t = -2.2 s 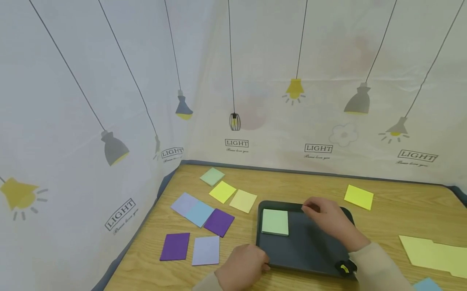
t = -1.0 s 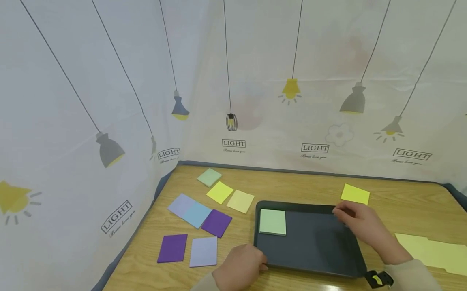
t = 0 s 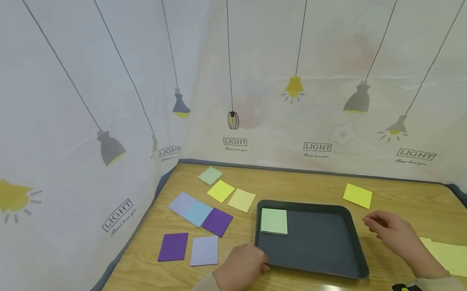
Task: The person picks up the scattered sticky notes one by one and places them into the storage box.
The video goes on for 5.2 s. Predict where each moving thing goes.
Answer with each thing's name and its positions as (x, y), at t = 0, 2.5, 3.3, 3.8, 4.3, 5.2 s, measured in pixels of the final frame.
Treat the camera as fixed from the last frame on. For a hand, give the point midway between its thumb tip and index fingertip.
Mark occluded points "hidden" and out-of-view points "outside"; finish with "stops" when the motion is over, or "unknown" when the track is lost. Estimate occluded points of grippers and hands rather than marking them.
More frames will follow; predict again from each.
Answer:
pale yellow sticky note: (428, 245) (418, 249) (422, 252) (417, 251) (403, 242) (374, 233)
right hand: (357, 214) (399, 239) (403, 232) (396, 225) (383, 216) (356, 211)

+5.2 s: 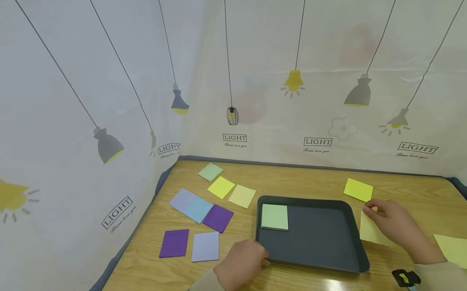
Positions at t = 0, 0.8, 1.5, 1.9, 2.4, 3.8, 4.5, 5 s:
pale yellow sticky note: (375, 228) (374, 222) (344, 223) (328, 223) (316, 224) (301, 217) stops
right hand: (356, 206) (355, 202) (330, 203) (318, 203) (313, 205) (303, 213) stops

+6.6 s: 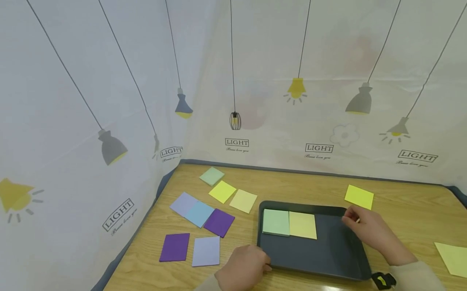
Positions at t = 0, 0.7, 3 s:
right hand: (338, 216) (354, 218) unknown

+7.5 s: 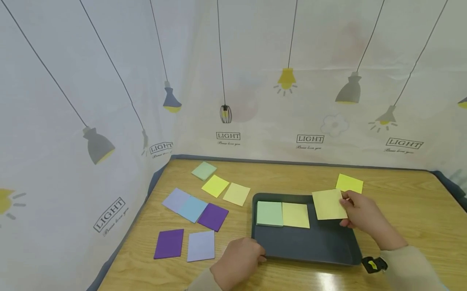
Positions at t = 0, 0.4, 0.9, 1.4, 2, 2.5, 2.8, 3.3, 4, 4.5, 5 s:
pale yellow sticky note: (329, 205) (315, 206) (303, 209) (298, 212) (295, 215) stops
right hand: (335, 197) (321, 199) (308, 202) (304, 207) (302, 213) (303, 214) (304, 211) (314, 201) (335, 190) (342, 187) (344, 185)

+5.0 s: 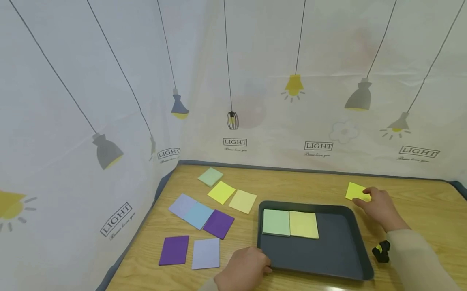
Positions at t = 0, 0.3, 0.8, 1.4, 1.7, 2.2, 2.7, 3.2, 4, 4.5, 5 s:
bright yellow sticky note: (359, 193) (359, 193) (358, 194) (360, 196) (363, 199) (368, 201) (371, 197) (367, 198) (343, 216) (337, 222) (332, 224)
right hand: (354, 194) (357, 192) (357, 190) (359, 193) (360, 198) (372, 197) (373, 193) (370, 194) (348, 204) (335, 215) (330, 221)

